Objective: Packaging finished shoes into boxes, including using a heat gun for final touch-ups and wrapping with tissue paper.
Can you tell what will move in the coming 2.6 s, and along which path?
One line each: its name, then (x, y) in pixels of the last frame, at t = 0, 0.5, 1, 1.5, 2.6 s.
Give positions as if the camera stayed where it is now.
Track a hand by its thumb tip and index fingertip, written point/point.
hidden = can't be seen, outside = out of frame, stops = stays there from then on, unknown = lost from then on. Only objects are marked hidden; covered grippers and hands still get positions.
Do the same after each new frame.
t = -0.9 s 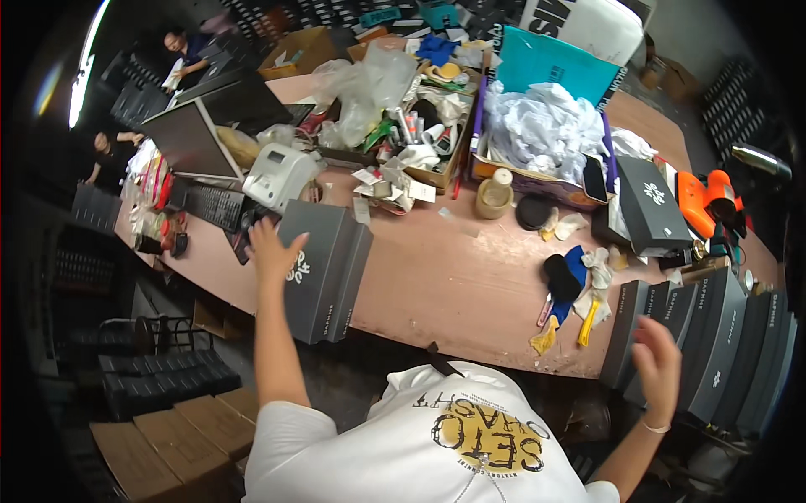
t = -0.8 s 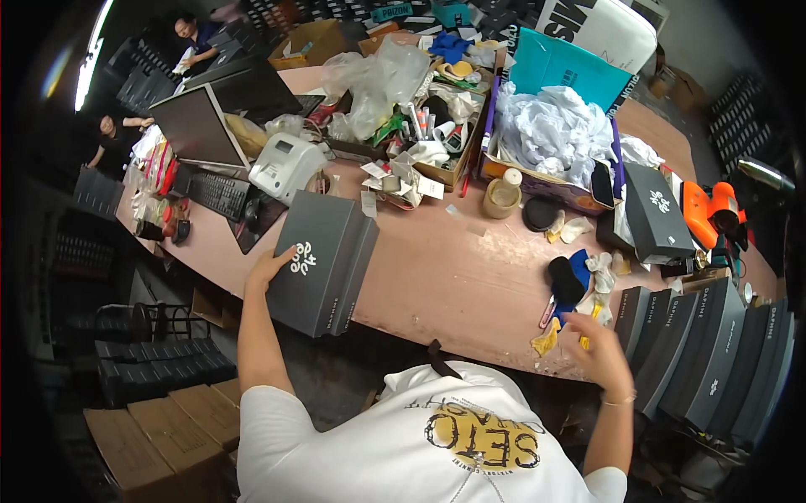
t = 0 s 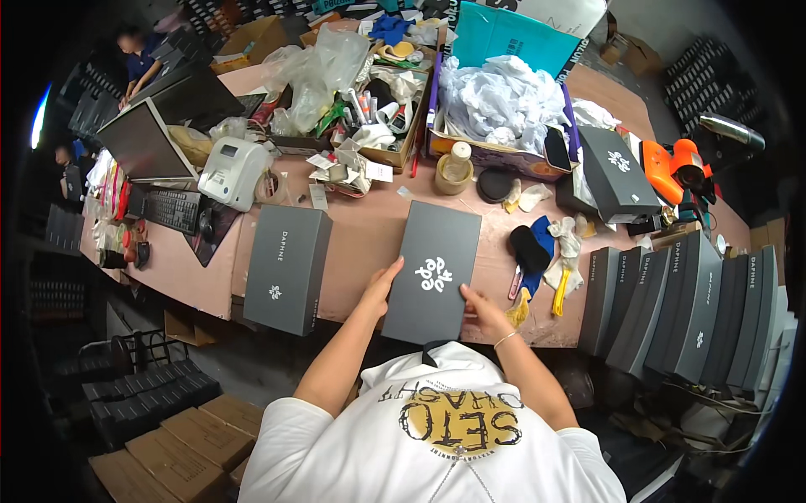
gray shoebox lid with white logo: (433, 270) (449, 280) (468, 268) (403, 249) (367, 281)
shoe wrapped in white tissue: hidden hidden hidden (467, 247) (425, 233)
white ribbed wrapping sheet: hidden hidden hidden (518, 242) (553, 277)
left hand: (402, 258)/(407, 271) (419, 287)/(411, 292) (417, 287)/(410, 282) (421, 297)/(410, 261) (423, 273)/(447, 271)
right hand: (465, 286)/(463, 297) (478, 290)/(475, 298) (485, 286)/(485, 286) (494, 294)/(511, 265) (483, 250)/(492, 233)

